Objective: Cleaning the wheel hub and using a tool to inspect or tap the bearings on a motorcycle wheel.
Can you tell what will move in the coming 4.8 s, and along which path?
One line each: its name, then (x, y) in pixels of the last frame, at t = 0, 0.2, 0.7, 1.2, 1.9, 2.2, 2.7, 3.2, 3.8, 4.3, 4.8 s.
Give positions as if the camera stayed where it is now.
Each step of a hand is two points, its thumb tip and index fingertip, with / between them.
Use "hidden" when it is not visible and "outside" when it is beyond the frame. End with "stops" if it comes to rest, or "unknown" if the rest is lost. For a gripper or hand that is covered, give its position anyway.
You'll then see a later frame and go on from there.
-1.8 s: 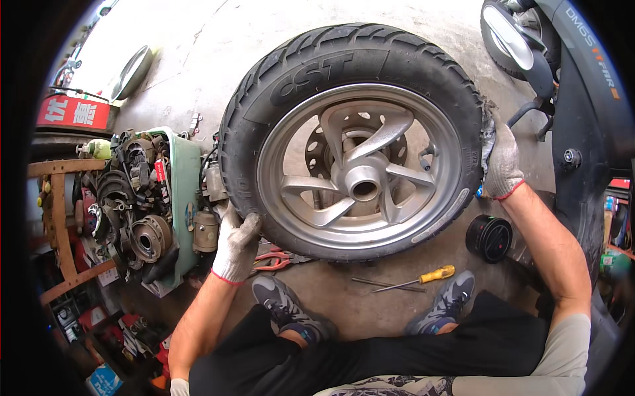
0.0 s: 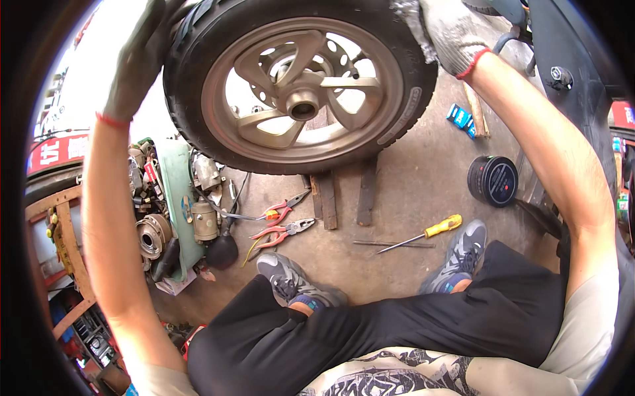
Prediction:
motorcycle wheel with black tire: (301, 84) (307, 80) (292, 83) (279, 85) (284, 84) (287, 84) (285, 81) (278, 86) (295, 78) (283, 88) (287, 80)
dirty white rag: (413, 25) (403, 21) (440, 216) (451, 206) (382, 120) (326, 91) (370, 91) (342, 100) (364, 117) (358, 105) (352, 91)
yellow-handled screwdriver: (425, 234) (425, 234) (418, 236) (413, 196) (348, 99) (345, 96) (342, 90) (321, 97) (336, 86) (333, 83) (329, 79)
left hand: (162, 29)/(189, 9) outside (247, 6)/outside (240, 5)/outside unknown
right hand: outside outside (442, 225)/(439, 215) (451, 218)/(448, 196) (417, 118)/(386, 92) (360, 97)/(358, 85) (392, 95)/(384, 80) (366, 110)/(360, 86) (383, 109)/(371, 88) (344, 98)/(346, 89) (364, 61)/(361, 56)

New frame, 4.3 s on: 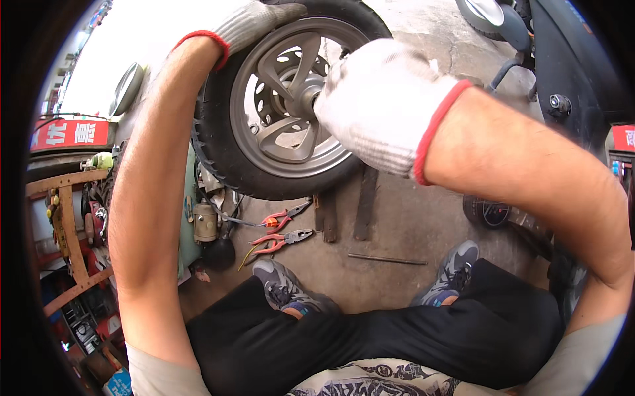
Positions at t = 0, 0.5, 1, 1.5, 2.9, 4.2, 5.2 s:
motorcycle wheel with black tire: (303, 97) (308, 90) (307, 93) (305, 93) (302, 96) (293, 92) (282, 97)
dirty white rag: (380, 128) (377, 115) (375, 115) (373, 115) (362, 133) (388, 218) hidden
yellow-handled screwdriver: (358, 103) (357, 99) (337, 98) (352, 106) (340, 119) (353, 128) (351, 111)
left hand: (314, 1)/outside (303, 2)/outside (299, 4)/outside (294, 9)/outside (288, 11)/outside (261, 8)/outside (237, 14)/(216, 8)
right hand: (363, 116)/(366, 107) (392, 88)/(388, 81) (414, 92)/(393, 77) (412, 106)/(411, 95) (380, 138)/(373, 124) (366, 173)/(359, 151) (378, 163)/(376, 142)

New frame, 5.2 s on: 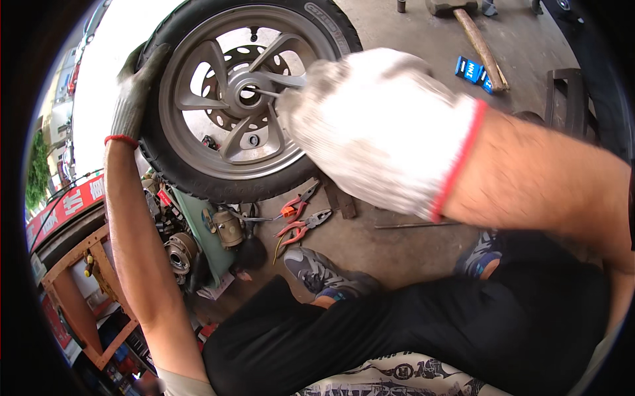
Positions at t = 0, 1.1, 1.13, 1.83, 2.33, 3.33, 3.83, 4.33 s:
dirty white rag: hidden (333, 164) (337, 164) (355, 163) (311, 178) (336, 177) (366, 186) (289, 118)
yellow-handled screwdriver: (273, 94) (270, 112) (271, 112) (274, 113) (259, 121) (263, 117) (283, 118) (276, 103)
left hand: (160, 50)/(148, 50) (153, 71)/(136, 62) (155, 69)/(138, 62) (153, 72)/(138, 66) (153, 74)/(135, 67) (149, 82)/(130, 74) (156, 71)/(137, 63) (171, 56)/(144, 53)
right hand: (330, 139)/(319, 115) (294, 123)/(301, 106) (291, 121)/(302, 107) (289, 141)/(301, 127) (278, 143)/(299, 130) (282, 142)/(298, 126) (315, 146)/(327, 135) (321, 111)/(309, 101)

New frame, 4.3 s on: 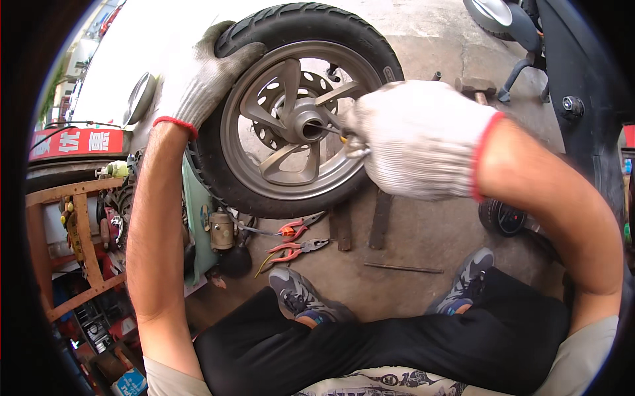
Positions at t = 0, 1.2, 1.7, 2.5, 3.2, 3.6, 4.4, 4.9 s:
dirty white rag: (357, 150) (409, 170) (379, 167) (362, 168) (473, 233) (466, 233) (394, 134) (347, 134)
yellow-handled screwdriver: (340, 134) (288, 162) (301, 156) (306, 148) (444, 208) (410, 232) stops
left hand: (259, 48)/(225, 29) (276, 35)/(235, 18) (274, 35)/(234, 19) (288, 32)/(246, 13) (273, 44)/(239, 17) (278, 36)/(235, 19) (291, 35)/(255, 15) (293, 30)/(259, 15)
right hand: (387, 155)/(374, 143) (423, 163)/(392, 137) (404, 169)/(375, 140) (391, 168)/(383, 152) (466, 237)/(467, 214) (470, 201)/(465, 202) (379, 112)/(391, 106) (348, 135)/(357, 116)

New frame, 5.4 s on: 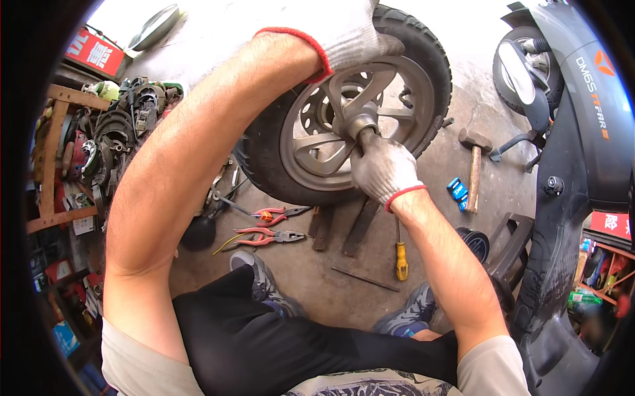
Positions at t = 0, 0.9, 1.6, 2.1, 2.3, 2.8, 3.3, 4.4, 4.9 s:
motorcycle wheel with black tire: (347, 116) (344, 109) (352, 112) (353, 117) (352, 115) (351, 113) (351, 117) (349, 177) (305, 157)
dirty white rag: (365, 142) (360, 160) (364, 165) (372, 137) (342, 175) (357, 152) (519, 79) (412, 178) (346, 157)
left hand: (395, 43)/(363, 10) (381, 37)/(344, 2) (392, 42)/outside (399, 48)/(364, 7) (390, 48)/(363, 3) (376, 47)/outside (367, 56)/(351, 6) (319, 128)/(284, 31) (269, 80)/(253, 24)
right hand: (358, 147)/(361, 142) (377, 164)/(379, 135) (368, 136)/(364, 136) (380, 155)/(371, 137) (356, 149)/(357, 137) (363, 124)/(361, 125) (528, 74)/(521, 51) (412, 161)/(407, 152) (366, 179)/(356, 155)

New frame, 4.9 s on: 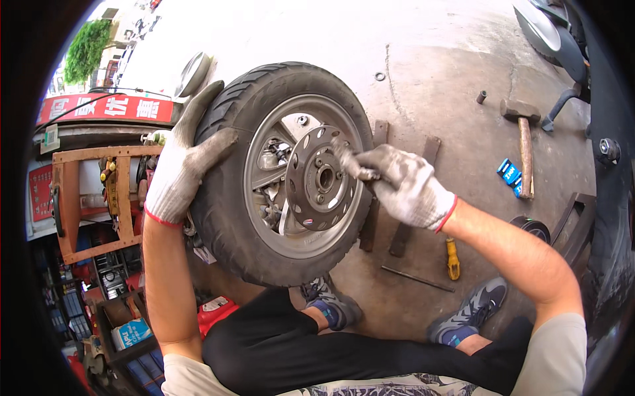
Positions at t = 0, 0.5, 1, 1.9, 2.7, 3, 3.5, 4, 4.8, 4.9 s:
motorcycle wheel with black tire: (293, 176) (293, 172) (295, 170) hidden (300, 162) (301, 164) (299, 165) (297, 164) (293, 155) (295, 155)
dirty white rag: (351, 163) (329, 181) (387, 174) (325, 183) (339, 218) (338, 175) (326, 185) (333, 177) (390, 162) (399, 165)
right hand: (377, 180)/(360, 160) (339, 193)/(335, 176) (394, 182)/(396, 172) (338, 200)/(340, 192) (337, 193)/(333, 188) (353, 181)/(347, 173) (336, 173)/(320, 168) (354, 185)/(347, 178) (403, 156)/(401, 139) (400, 155)/(398, 135)

